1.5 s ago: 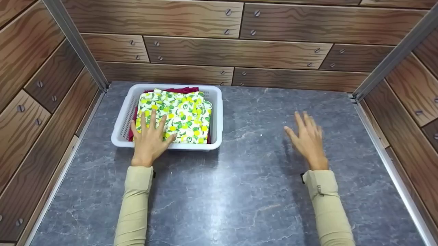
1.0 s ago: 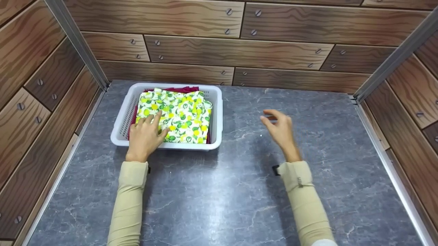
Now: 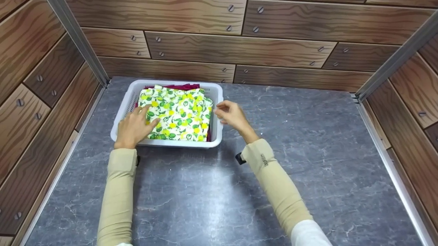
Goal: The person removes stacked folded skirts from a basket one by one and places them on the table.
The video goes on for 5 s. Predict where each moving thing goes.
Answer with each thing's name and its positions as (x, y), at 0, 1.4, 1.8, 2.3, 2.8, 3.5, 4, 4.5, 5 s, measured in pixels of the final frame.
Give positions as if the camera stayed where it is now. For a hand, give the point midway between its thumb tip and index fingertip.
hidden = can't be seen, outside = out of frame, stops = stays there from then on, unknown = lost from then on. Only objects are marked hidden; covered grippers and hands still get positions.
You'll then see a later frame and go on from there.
left hand: (163, 115) (153, 114) (152, 116) (153, 115) (157, 113) (164, 119) stops
right hand: (222, 112) (206, 118) (208, 119) (205, 117) (205, 116) (197, 122) stops

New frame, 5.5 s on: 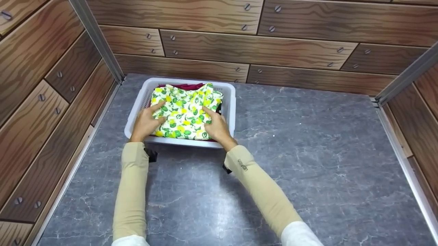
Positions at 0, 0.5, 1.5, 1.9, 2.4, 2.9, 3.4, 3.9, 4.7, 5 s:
lemon-print folded skirt: (184, 113) (185, 112) (212, 103) (230, 102) (250, 101) (274, 105) (281, 104) (278, 108) (272, 115) (274, 115)
left hand: (174, 112) (175, 110) (197, 104) (215, 104) (233, 104) (257, 110) (263, 104) (265, 108) (269, 107) (258, 107)
right hand: (212, 118) (216, 114) (244, 103) (262, 103) (281, 103) (303, 108) (310, 107) (306, 110) (295, 111) (281, 111)

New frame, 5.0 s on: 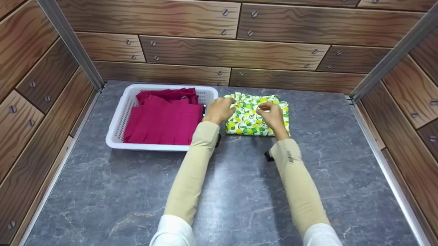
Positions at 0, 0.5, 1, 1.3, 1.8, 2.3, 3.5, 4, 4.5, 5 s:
left hand: (242, 109) (232, 111) (217, 114) (206, 114) (190, 116) (175, 119) (152, 120) (147, 121) (151, 119) (151, 119)
right hand: (264, 112) (251, 110) (239, 110) (232, 111) (221, 112) (213, 112) (200, 125) stops

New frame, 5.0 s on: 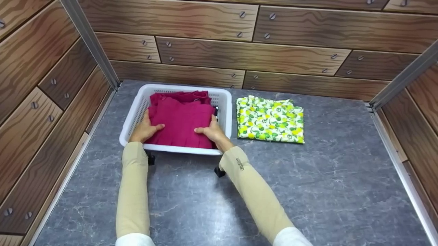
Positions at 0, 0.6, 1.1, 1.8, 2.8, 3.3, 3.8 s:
magenta pleated folded skirt: (181, 121) (180, 121) (181, 121) (182, 112) (209, 106) (226, 108) (242, 114)
left hand: (164, 120) (174, 127) (173, 123) (173, 113) (196, 108) (210, 109) (225, 113)
right hand: (212, 125) (204, 127) (205, 127) (210, 116) (238, 113) (253, 116) (269, 123)

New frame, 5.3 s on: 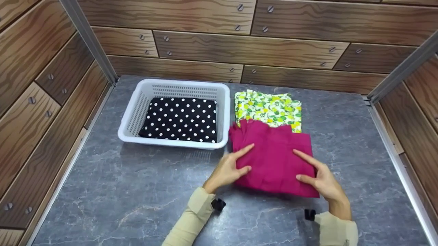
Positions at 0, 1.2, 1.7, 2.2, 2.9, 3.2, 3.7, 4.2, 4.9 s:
magenta pleated folded skirt: (272, 159) (267, 156) (267, 152) stops
left hand: (258, 159) (253, 157) (253, 152) (250, 153) (227, 129) (210, 122) (193, 114) (177, 111) (170, 113)
right hand: (298, 166) (292, 166) (291, 160) (296, 154) (267, 124) (249, 117) (233, 111) (219, 111) (210, 117)

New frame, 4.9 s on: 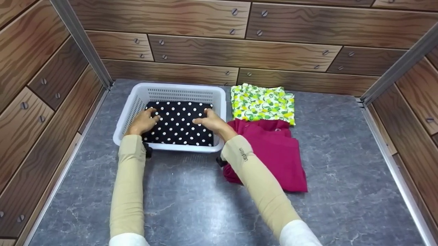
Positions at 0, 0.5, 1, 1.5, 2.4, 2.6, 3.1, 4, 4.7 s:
right hand: (206, 120) (207, 120) (207, 123) (208, 126) (208, 127) (208, 128) (209, 124) (202, 129) (203, 129)

